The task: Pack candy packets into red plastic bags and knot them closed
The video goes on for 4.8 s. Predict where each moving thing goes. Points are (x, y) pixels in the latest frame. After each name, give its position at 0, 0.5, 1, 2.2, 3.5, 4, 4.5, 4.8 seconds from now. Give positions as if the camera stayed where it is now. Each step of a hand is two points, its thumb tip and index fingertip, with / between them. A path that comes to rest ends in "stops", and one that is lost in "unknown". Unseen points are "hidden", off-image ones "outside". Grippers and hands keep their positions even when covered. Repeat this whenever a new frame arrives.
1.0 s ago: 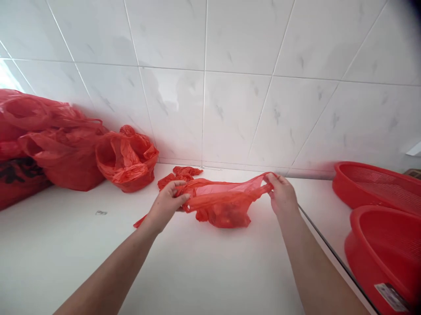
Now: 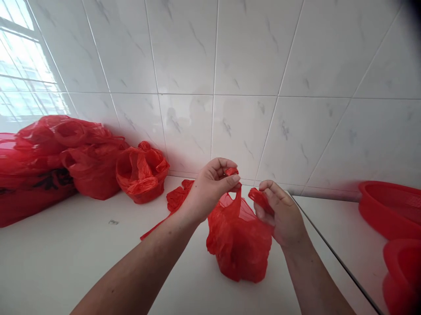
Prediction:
red plastic bag: (239, 238) (244, 242) (238, 257) (233, 262) (232, 244) (230, 237) (234, 241) (230, 241)
left hand: (241, 176)/(237, 169) (232, 238)/(229, 222) (237, 220)/(232, 200) (230, 221)/(233, 222) (229, 275)/(230, 220) (229, 234)/(232, 233) (227, 220)/(229, 206) (215, 213)/(227, 210)
right hand: (262, 190)/(255, 190) (251, 191)/(249, 197) (237, 197)/(239, 207) (231, 211)/(228, 211) (236, 271)/(229, 231) (234, 234)/(229, 231) (246, 221)/(237, 210) (240, 213)/(237, 211)

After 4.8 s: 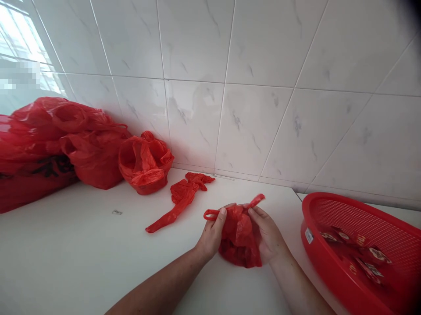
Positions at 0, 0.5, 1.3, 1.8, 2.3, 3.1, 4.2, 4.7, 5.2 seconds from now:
red plastic bag: (239, 236) (233, 235) (240, 254) (234, 253) (236, 258) (243, 250) hidden hidden hidden
left hand: (225, 208)/(236, 205) (212, 203)/(213, 216) (239, 232)/(243, 220) (232, 221)/(237, 218) (233, 227)/(234, 232) (247, 250)/(251, 256) unknown
right hand: (250, 208)/(246, 206) (264, 206)/(263, 209) (238, 219)/(235, 224) (243, 219)/(237, 222) (242, 227)/(237, 225) (245, 223)/(247, 220) (248, 220)/(245, 222) stops

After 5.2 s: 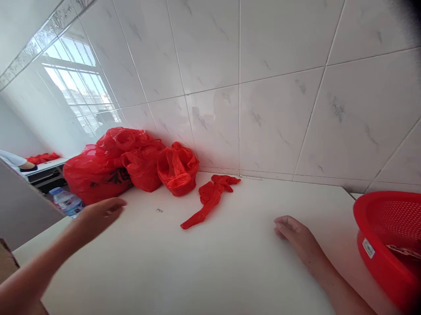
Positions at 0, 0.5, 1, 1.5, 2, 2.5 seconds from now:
red plastic bag: (205, 201) (213, 192) (249, 226) (250, 224) (258, 224) hidden
left hand: (125, 207)/(123, 206) (220, 205)/(217, 201) (255, 222)/(252, 215) (238, 209)/(236, 214) (220, 200)/(223, 206) unknown
right hand: (279, 224)/(277, 225) (278, 225)/(276, 227) (266, 223)/(275, 207) (274, 222)/(285, 231) (302, 210)/(305, 220) (293, 213)/(296, 216)

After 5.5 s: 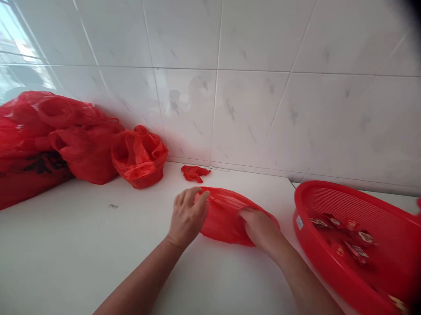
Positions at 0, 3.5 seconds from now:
red plastic bag: (229, 217) (237, 242)
left hand: (203, 204)/(206, 196) (195, 205)/(199, 203)
right hand: (249, 222)/(240, 226) (364, 240)/(357, 236)

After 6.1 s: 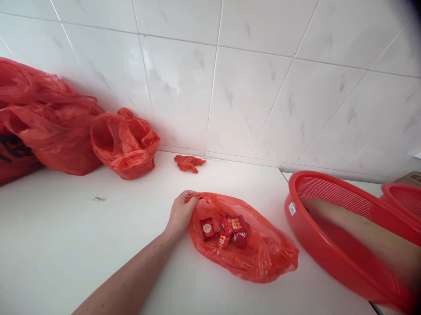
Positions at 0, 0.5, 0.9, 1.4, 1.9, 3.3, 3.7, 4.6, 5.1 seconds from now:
red plastic bag: (241, 240) (239, 240) (239, 240) (237, 244) (240, 233) (245, 211) (244, 199) (236, 205) (234, 207)
handful of red candy packets: (225, 231) (225, 231) (225, 231) (225, 231) (219, 217) hidden hidden hidden hidden
red and white candy packet: hidden hidden (314, 196) (229, 245) (228, 228) hidden hidden hidden hidden
left hand: (200, 198)/(200, 198) (199, 199)/(200, 200) (199, 200)/(199, 200) (197, 200)/(198, 199) (197, 183)/(196, 191) (231, 151)/(226, 162) (251, 141)/(247, 137) (227, 170)/(227, 176) (224, 176)/(224, 178)

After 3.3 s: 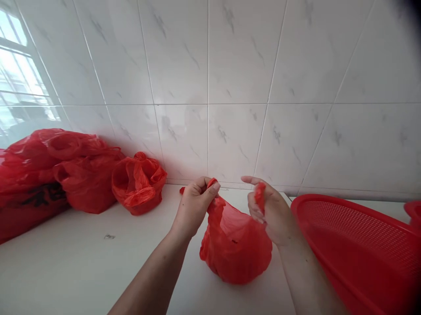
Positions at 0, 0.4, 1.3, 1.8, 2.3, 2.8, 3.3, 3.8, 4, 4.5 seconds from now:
red plastic bag: (236, 242) (236, 229) (233, 237) (235, 239) (234, 238) (235, 221) (232, 224) (227, 223) (227, 224) (230, 236)
left hand: (219, 185)/(217, 194) (234, 176)/(232, 172) (223, 200)/(224, 207) (222, 206)/(222, 208) (218, 206)/(218, 209) (200, 213)/(199, 210) (229, 240)/(218, 199) (225, 223)/(224, 225) (225, 223)/(224, 220) (231, 230)/(236, 222)
right hand: (254, 185)/(244, 180) (228, 192)/(230, 196) (235, 191)/(228, 201) (233, 205)/(226, 198) (234, 195)/(232, 192) (253, 196)/(254, 193) (236, 236)/(230, 211) unknown

